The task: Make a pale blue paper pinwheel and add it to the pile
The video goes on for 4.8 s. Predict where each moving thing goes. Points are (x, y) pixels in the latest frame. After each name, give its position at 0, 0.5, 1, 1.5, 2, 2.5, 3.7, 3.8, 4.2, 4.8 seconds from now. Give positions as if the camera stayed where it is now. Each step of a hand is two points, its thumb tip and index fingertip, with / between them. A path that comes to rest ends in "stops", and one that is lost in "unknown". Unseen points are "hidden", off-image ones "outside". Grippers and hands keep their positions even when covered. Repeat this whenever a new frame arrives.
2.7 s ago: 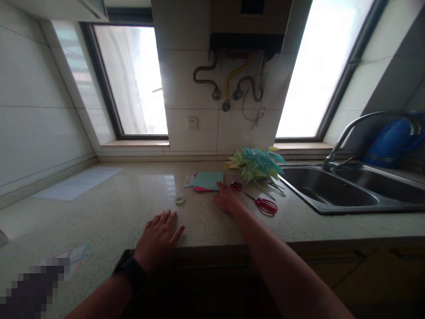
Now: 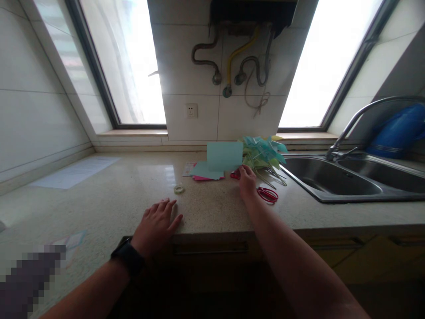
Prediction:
pale blue square paper sheet: (224, 156) (204, 194) (208, 213) (206, 210) (205, 207) stops
left hand: (179, 216)/(176, 202) (184, 215)/(180, 194) (201, 243)/(211, 224) (200, 243)/(211, 223) (198, 242)/(210, 217) (199, 246)/(214, 224) (197, 247)/(217, 228) stops
right hand: (238, 165)/(238, 163) (222, 188)/(222, 184) (242, 221)/(233, 208) (235, 251)/(223, 239) (234, 254)/(221, 236) (234, 253)/(222, 234) (231, 249)/(220, 233) (231, 249)/(220, 232) (229, 247)/(221, 232) (227, 245)/(221, 231)

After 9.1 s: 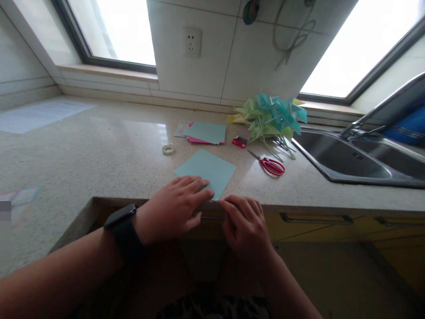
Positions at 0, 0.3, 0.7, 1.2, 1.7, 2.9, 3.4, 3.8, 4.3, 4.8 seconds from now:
left hand: (201, 211)/(213, 198) (208, 206)/(220, 193) (208, 207)/(220, 193) (210, 188)/(216, 187) (208, 194)/(220, 188) (211, 195)/(220, 189) (211, 195)/(220, 188) (214, 194)/(223, 186) stops
right hand: (228, 214)/(219, 204) (236, 210)/(227, 197) (235, 212)/(223, 198) (233, 212)/(222, 200) (233, 212)/(222, 198) (231, 210)/(221, 197) (229, 209)/(219, 196) (230, 209)/(220, 196) (227, 207)/(218, 193) (224, 206)/(216, 190)

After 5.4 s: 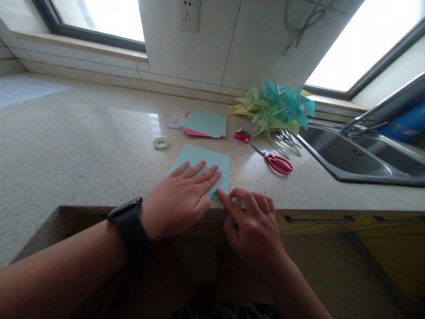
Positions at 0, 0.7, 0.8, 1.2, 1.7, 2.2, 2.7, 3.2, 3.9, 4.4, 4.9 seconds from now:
left hand: (208, 196)/(222, 177) (207, 197)/(217, 183) (206, 196)/(218, 177) (206, 202)/(219, 175) (206, 198)/(218, 175) (207, 200)/(218, 175) (209, 206)/(220, 193) stops
right hand: (230, 212)/(219, 191) (220, 215)/(215, 183) (220, 216)/(215, 182) (216, 216)/(213, 180) (230, 213)/(221, 196) (234, 216)/(223, 201) (235, 218)/(224, 202) (235, 217)/(223, 201) (239, 218)/(227, 203) (232, 213)/(221, 195) (234, 216)/(223, 201)

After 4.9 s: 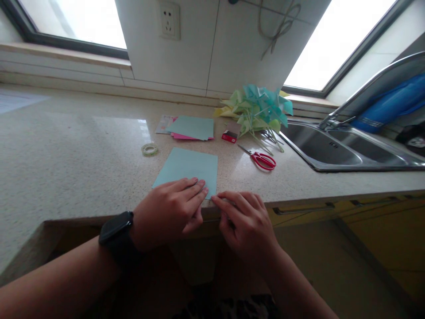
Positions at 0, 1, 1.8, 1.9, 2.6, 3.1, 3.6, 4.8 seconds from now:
left hand: (199, 206)/(210, 192) (198, 206)/(210, 193) (198, 206)/(207, 193) (198, 206)/(207, 193) (196, 202)/(202, 200) (195, 200)/(201, 191) stops
right hand: (223, 213)/(212, 199) (221, 211)/(211, 199) (218, 209)/(207, 193) (217, 208)/(206, 192) (211, 215)/(204, 184) (211, 216)/(205, 185) (223, 215)/(212, 202) (218, 210)/(205, 188)

